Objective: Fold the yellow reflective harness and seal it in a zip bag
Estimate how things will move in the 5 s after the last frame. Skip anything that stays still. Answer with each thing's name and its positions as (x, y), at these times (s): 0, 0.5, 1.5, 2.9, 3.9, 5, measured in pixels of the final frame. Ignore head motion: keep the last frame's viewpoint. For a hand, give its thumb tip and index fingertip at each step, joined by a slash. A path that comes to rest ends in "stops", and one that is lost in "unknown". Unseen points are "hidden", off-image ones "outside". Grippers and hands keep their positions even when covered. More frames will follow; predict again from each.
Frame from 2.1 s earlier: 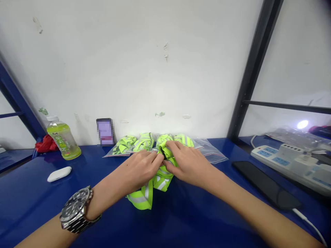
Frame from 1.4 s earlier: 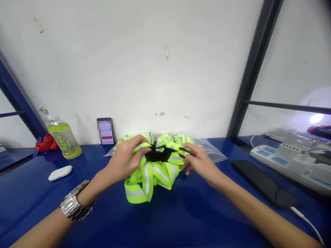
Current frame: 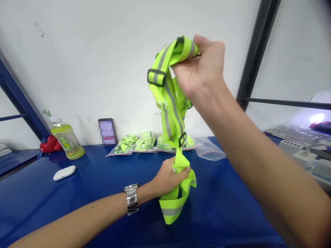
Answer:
yellow reflective harness: (173, 124) (181, 90) (168, 155) (166, 156) (168, 158) (166, 150)
left hand: (191, 169)/(186, 171) (156, 127)/(155, 117) (170, 184)/(173, 173) (160, 181)/(159, 164) (168, 188)/(169, 168) (165, 149)/(168, 149)

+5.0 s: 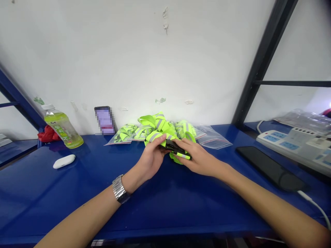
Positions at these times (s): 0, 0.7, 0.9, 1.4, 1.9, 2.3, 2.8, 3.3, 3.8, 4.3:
yellow reflective harness: (167, 138) (170, 133) (167, 132) (169, 133) (170, 130) (167, 132) (164, 132) (170, 136) (169, 139) (164, 150)
left hand: (166, 136)/(168, 136) (164, 121)/(163, 119) (164, 124)/(164, 122) (180, 154)/(184, 158) (171, 116)/(175, 120) (154, 116)/(155, 116) (172, 118)/(177, 116) (174, 127)/(172, 125) (159, 136)/(163, 137) (170, 163)/(175, 160)
right hand: (179, 157)/(171, 142) (165, 152)/(155, 149) (181, 130)/(171, 131) (187, 119)/(190, 121) (183, 124)/(184, 121) (165, 143)/(163, 142) (180, 128)/(175, 120) (194, 119)/(194, 121) (183, 128)/(177, 134) (173, 160)/(165, 154)

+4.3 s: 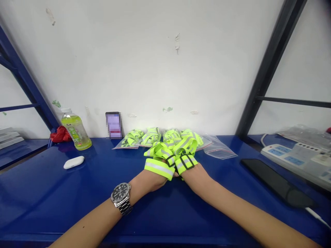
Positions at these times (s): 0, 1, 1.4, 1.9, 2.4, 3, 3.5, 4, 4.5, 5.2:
left hand: (178, 170)/(182, 167) (176, 172)/(173, 174) (179, 180)/(175, 181) (181, 181)/(176, 183) (174, 175)/(172, 178) (179, 175)/(176, 173) (174, 166)/(172, 172) (177, 179)/(173, 176) (167, 164)/(170, 166) (170, 164)/(172, 155)
right hand: (180, 168)/(172, 161) (185, 176)/(183, 176) (173, 188)/(173, 169) (182, 170)/(182, 170) (181, 184)/(182, 181) (183, 174)/(185, 177) (177, 168)/(181, 170) (177, 185)/(179, 175) (176, 162)/(179, 166) (184, 174)/(176, 156)

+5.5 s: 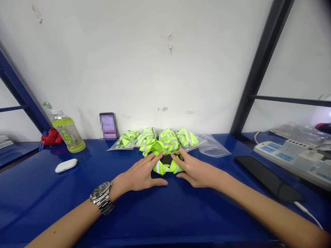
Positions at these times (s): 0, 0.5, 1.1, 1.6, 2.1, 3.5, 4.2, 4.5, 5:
yellow reflective harness: (164, 157) (165, 155) (168, 164) (168, 163) (166, 160) (165, 169) (165, 168) (167, 169) (172, 168)
left hand: (166, 181)/(165, 153) (163, 171)/(164, 157) (161, 164)/(161, 168) (163, 158)/(161, 159) (164, 157)/(163, 161) (159, 156)/(155, 157) (163, 156)/(166, 151) (169, 186)/(168, 154) (161, 179)/(170, 159)
right hand: (181, 173)/(170, 157) (176, 171)/(172, 162) (176, 164)/(180, 172) (179, 160)/(177, 155) (174, 173)/(178, 167) (170, 160)/(173, 159) (163, 177)/(168, 162) (163, 177)/(164, 159) (165, 171)/(171, 162)

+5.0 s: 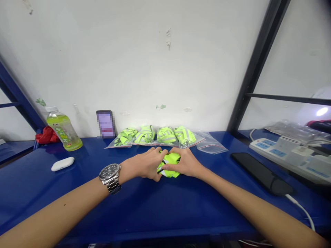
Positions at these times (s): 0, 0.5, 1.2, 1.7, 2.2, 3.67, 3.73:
yellow reflective harness: (170, 165) (173, 158) (176, 154) (184, 147) (183, 148) (182, 151) (182, 152)
left hand: (159, 176)/(167, 156) (161, 166)/(171, 147) (175, 168)/(177, 137) (186, 140)/(178, 128) (191, 142)/(176, 125) (168, 138)/(174, 125) (166, 138)/(173, 126)
right hand: (163, 168)/(169, 159) (167, 164)/(170, 149) (178, 143)/(176, 141) (189, 140)/(187, 138) (193, 138)/(184, 131) (173, 162)/(171, 139) (173, 163)/(171, 140)

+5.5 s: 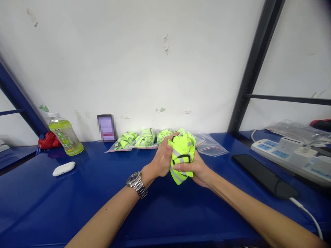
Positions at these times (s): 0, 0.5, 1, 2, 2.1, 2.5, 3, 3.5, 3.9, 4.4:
yellow reflective harness: (182, 158) (205, 133) (224, 124) (183, 165) (184, 165) (186, 162) (186, 174) (186, 180) (188, 180) (188, 184)
clear empty zip bag: (211, 145) hidden hidden (155, 153) (155, 154) (158, 152) (149, 158) (151, 160) (152, 161) (148, 164)
left hand: (170, 144)/(179, 134) (191, 150)/(190, 148) (202, 140)/(205, 140) (161, 171)/(169, 142) (159, 173)/(175, 144) (162, 163)/(171, 140) (166, 175)/(184, 146) (169, 181)/(185, 146) (173, 178)/(191, 147) (179, 184)/(192, 155)
right hand: (174, 168)/(173, 144) (196, 136)/(199, 125) (213, 128)/(219, 115) (183, 176)/(180, 168) (183, 176)/(180, 168) (185, 174)/(179, 163) (184, 185)/(180, 175) (178, 185)/(171, 169) (177, 182)/(173, 173) (176, 181)/(171, 164)

